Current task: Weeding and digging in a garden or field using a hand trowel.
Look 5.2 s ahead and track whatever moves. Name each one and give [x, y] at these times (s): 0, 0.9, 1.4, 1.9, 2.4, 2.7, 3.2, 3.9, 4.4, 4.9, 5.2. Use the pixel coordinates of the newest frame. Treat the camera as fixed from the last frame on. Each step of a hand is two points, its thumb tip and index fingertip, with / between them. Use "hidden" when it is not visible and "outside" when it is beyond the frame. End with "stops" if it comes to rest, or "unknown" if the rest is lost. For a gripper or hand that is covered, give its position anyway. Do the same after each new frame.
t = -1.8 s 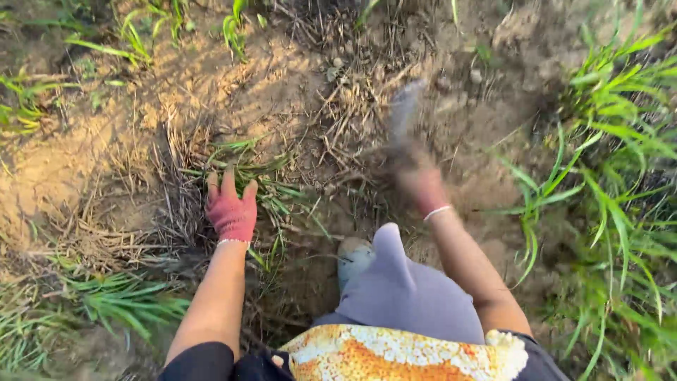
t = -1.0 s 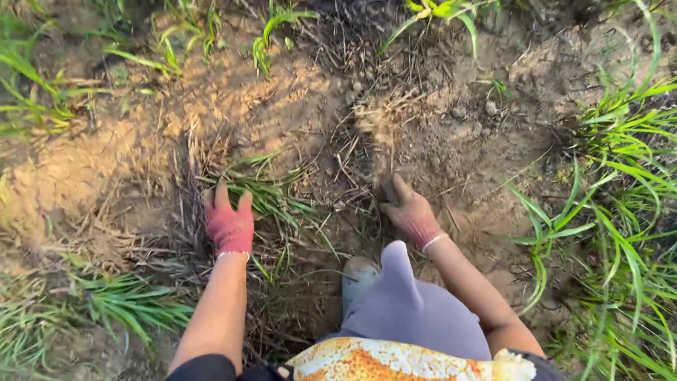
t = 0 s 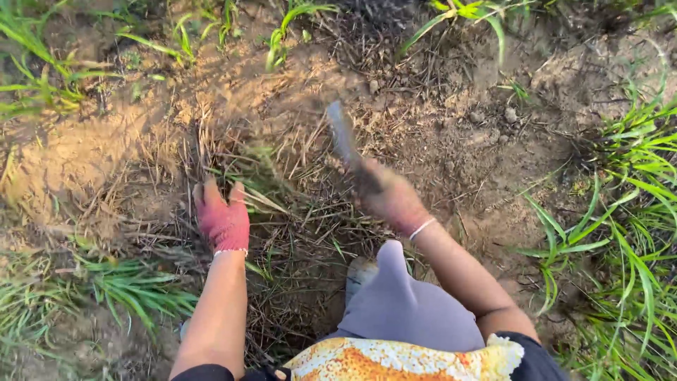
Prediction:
metal weeding blade: [346, 143] [355, 184] [351, 64] outside outside [344, 16] [362, 2] [314, 58] [287, 55] [268, 73] [270, 97]
bundle of dry brown stalks: [368, 23] [368, 23] [368, 23] [368, 23] outside [303, 1] [299, 11] [288, 30] [261, 27] [251, 38] [256, 53]
small broad-leaved green weed: [421, 30] [421, 30] [421, 30] [421, 30] [421, 30] [259, 7] [263, 2] [262, 9] [206, 21] [181, 75] [179, 75]
left hand: [241, 186]/[209, 176] [256, 186]/[233, 175] [208, 185]/[183, 174] [256, 135]/[227, 127] [247, 129]/[223, 124] [246, 127]/[221, 123] [247, 129]/[222, 123] [249, 134]/[222, 127] [242, 129]/[217, 126] [242, 128]/[219, 125] [243, 130]/[223, 129]
right hand: [367, 199]/[357, 171] [378, 204]/[373, 187] [356, 112]/[355, 89] [400, 19]/[402, 2] [364, 49]/[362, 29] [344, 61]/[346, 54] [336, 60]/[343, 44] [312, 93]/[315, 83] [293, 83]/[292, 69] [279, 82]/[279, 77] [293, 101]/[288, 87]

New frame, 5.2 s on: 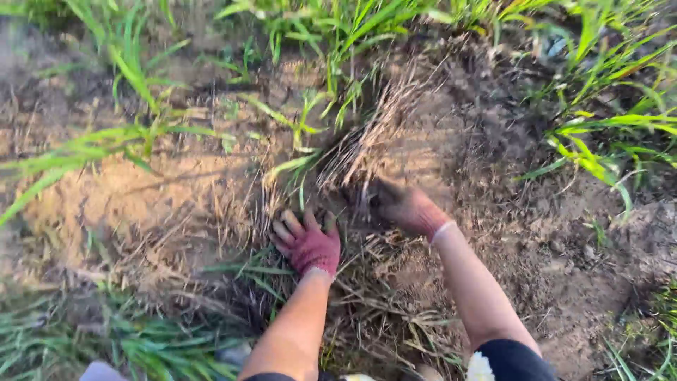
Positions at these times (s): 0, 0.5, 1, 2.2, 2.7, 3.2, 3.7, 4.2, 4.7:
metal weeding blade: [365, 185] [365, 141] [396, 96] hidden [383, 117] [427, 150] [475, 185] [495, 199] [361, 211]
bundle of dry brown stalks: [362, 140] [344, 143] [354, 145] [348, 159] [347, 155] [313, 206] [276, 215] [299, 252] [299, 252]
small broad-leaved green weed: [299, 167] [299, 167] [299, 167] [299, 167] [292, 170] [248, 197] hidden hidden hidden
left hand: [329, 211]/[306, 204] [329, 213]/[305, 205] [331, 211]/[306, 199] [331, 212]/[307, 204] [334, 216]/[306, 203] [294, 219]/[281, 203] [228, 245]/[201, 234] [326, 289]/[314, 261] [379, 233]/[372, 223]
right hand: [392, 198]/[386, 179] [385, 171]/[371, 141] [391, 143]/[383, 134] [378, 155]/[376, 147] [367, 157]/[362, 149] [331, 244]/[328, 230] [447, 223]/[450, 201] [451, 230]/[450, 218] [397, 221]/[359, 235]

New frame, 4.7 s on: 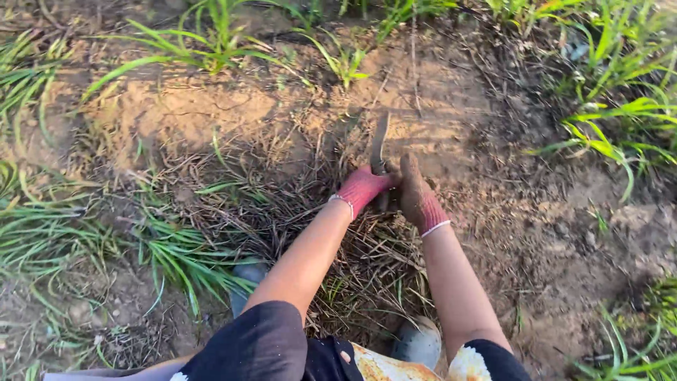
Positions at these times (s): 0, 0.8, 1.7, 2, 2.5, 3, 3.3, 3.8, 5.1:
metal weeding blade: [380, 148] [212, 83] [225, 22] [240, 22] [293, 12] [276, 1] outside [330, 86] [326, 55]
small thin grass sprout: [347, 72] [347, 72] [347, 72] [347, 72] [347, 72] [347, 72] [347, 72] [356, 84] [397, 121]
left hand: [393, 170]/[387, 169] [240, 121]/[231, 109] [266, 86]/[264, 74] [274, 64]/[266, 57] [290, 56]/[291, 51] [308, 76]/[310, 61] [292, 50]/[287, 37] [295, 106]/[293, 89] [322, 103]/[323, 96]
right hand: [413, 156]/[375, 171] [328, 169]/[350, 147] [333, 134]/[360, 121] [325, 137]/[357, 119] [325, 133]/[360, 116] [327, 137]/[361, 122] [328, 134]/[361, 118] [328, 138]/[360, 121] [344, 157]/[376, 136]

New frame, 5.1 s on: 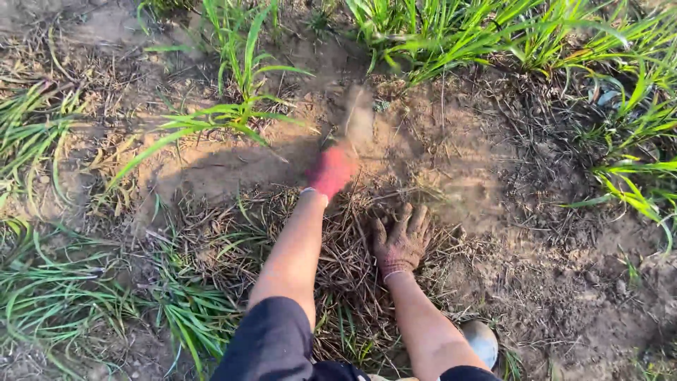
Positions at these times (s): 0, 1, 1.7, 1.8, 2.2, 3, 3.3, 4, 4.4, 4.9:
metal weeding blade: [357, 119] [320, 141] [368, 107] [380, 114] [362, 105] [340, 86] [419, 124] [280, 173] [93, 180] [140, 151]
left hand: [352, 166]/[352, 158] [314, 182]/[308, 175] [366, 146]/[354, 127] [375, 151]/[367, 126] [367, 145]/[365, 137] [376, 137]/[363, 114] [396, 164]/[399, 161] [267, 213]/[265, 197] [148, 186]/[127, 194] [199, 169]/[186, 164]
right hand: [377, 223]/[410, 204] [375, 221]/[408, 203] [374, 221]/[407, 202] [373, 223]/[406, 204] [374, 222]/[407, 204] [378, 225]/[410, 206] [376, 225]/[407, 205] [372, 225]/[404, 205] [364, 209]/[393, 189] [291, 199]/[314, 172]

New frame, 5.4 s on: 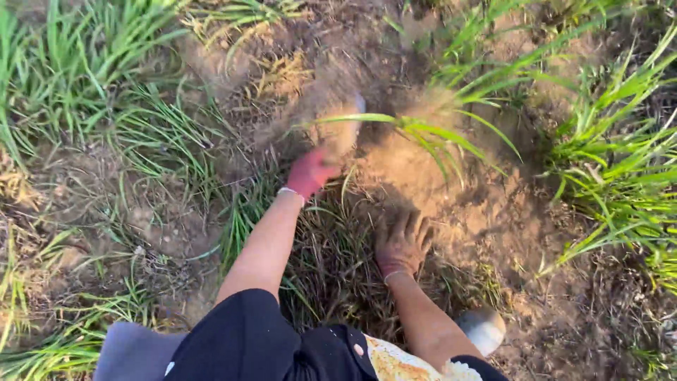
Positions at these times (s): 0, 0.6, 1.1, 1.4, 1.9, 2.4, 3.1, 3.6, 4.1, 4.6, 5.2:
metal weeding blade: [347, 129] [377, 156] [361, 107] [389, 130] [314, 74] [401, 154] [388, 130] [381, 144] [280, 111] [376, 109] [341, 37]
long-leaved green grass tuft: [407, 127] [417, 130] [426, 143] [438, 150] [436, 178] [439, 181] [440, 200] [440, 200] [437, 204] [384, 213] [384, 213]
left hand: [342, 174]/[337, 150] [363, 187]/[361, 167] [364, 159]/[352, 141] [366, 157]/[368, 137] [366, 137]/[358, 119] [380, 169]/[383, 156] [358, 157]/[353, 134] [358, 169]/[361, 153] [301, 149]/[286, 134] [369, 150]/[362, 127] [384, 88]/[374, 79]
right hand: [383, 225]/[409, 207] [397, 216]/[423, 194] [394, 216]/[420, 195] [395, 214]/[422, 193] [394, 215]/[425, 194] [394, 210]/[428, 191] [395, 216]/[424, 191] [405, 150]/[455, 105] [380, 178]/[390, 164] [432, 169]/[469, 159] [419, 179]/[455, 166]

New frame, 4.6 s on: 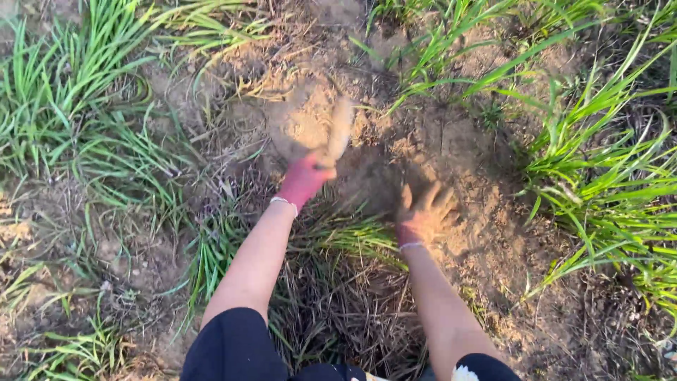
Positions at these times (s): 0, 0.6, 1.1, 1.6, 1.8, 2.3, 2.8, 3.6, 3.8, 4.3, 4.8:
metal weeding blade: [340, 129] [302, 58] [389, 91] [326, 47] [405, 126] [365, 99] [380, 105] [408, 74] [414, 93] [394, 54] [419, 89]
left hand: [334, 171]/[327, 147] [350, 106]/[340, 97] [374, 139]/[373, 109] [367, 99]/[359, 92] [380, 154]/[383, 137] [358, 132]/[355, 124] [360, 138]/[360, 119] [395, 117]/[394, 98] [403, 123]/[400, 104] [394, 102]/[393, 85] [408, 135]/[407, 111]
right hand: [401, 187]/[438, 175] [391, 196]/[427, 182] [393, 196]/[427, 180] [395, 194]/[430, 180] [395, 197]/[428, 183] [398, 199]/[429, 185] [394, 198]/[430, 179] [395, 198]/[429, 185] stops

